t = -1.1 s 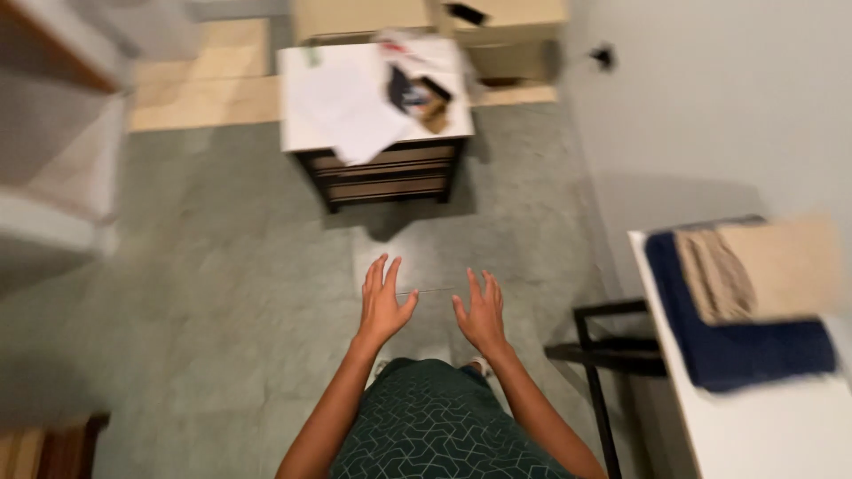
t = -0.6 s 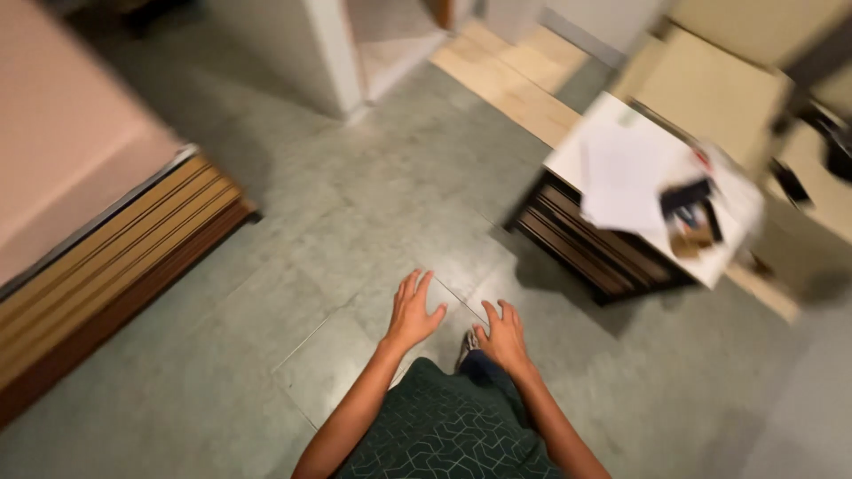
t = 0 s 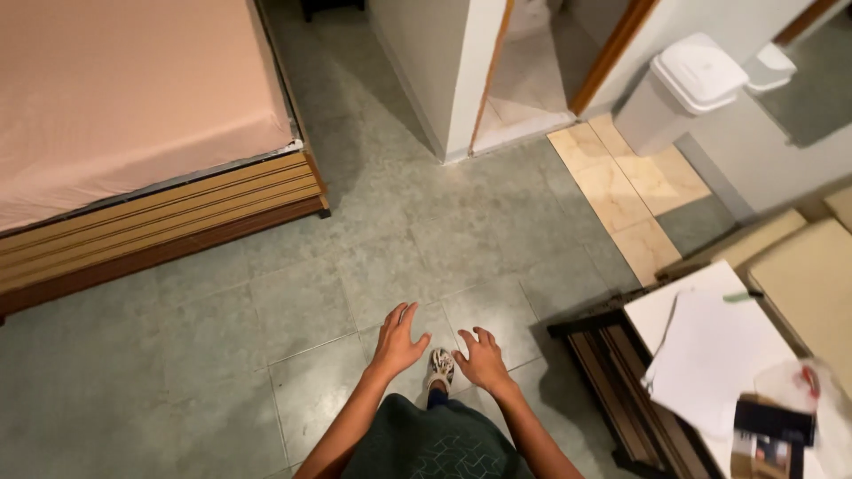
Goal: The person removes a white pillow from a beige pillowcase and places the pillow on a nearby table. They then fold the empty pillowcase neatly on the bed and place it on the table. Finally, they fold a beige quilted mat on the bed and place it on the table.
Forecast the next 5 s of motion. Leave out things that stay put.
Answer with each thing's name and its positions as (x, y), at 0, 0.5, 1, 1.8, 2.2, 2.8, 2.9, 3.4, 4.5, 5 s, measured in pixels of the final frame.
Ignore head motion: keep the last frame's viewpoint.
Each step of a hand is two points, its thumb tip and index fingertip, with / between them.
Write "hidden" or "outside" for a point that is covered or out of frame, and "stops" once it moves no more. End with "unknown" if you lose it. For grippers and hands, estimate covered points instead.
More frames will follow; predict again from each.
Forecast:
left hand: (429, 337)/(416, 304) (430, 269)/(416, 240) (378, 202)/(364, 175) (360, 106)/(343, 82) (372, 51)/(352, 30) (318, 4)/outside outside outside outside outside
right hand: (455, 355)/(460, 332) (457, 285)/(461, 269) (403, 221)/(407, 204) (386, 115)/(387, 100) (399, 55)/(397, 38) (353, 20)/(357, 3) (339, 11)/outside outside outside outside

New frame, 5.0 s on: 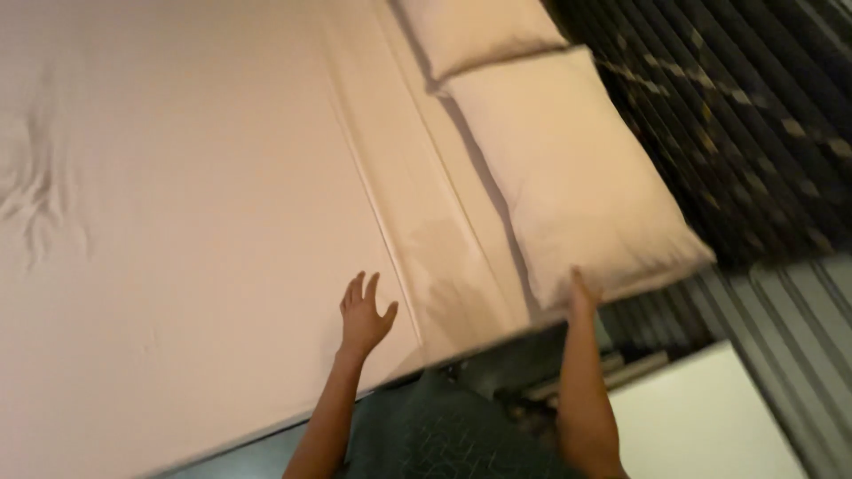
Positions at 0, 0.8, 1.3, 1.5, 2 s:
pillow in beige pillowcase: (570, 173) (497, 157) (277, 368) (260, 429) (234, 429)
left hand: (395, 307)/(377, 276) (361, 372)/(325, 362) (263, 462)/(252, 446) outside outside
right hand: (573, 265)/(588, 278) (486, 181)/(517, 166) (378, 474)/outside outside outside

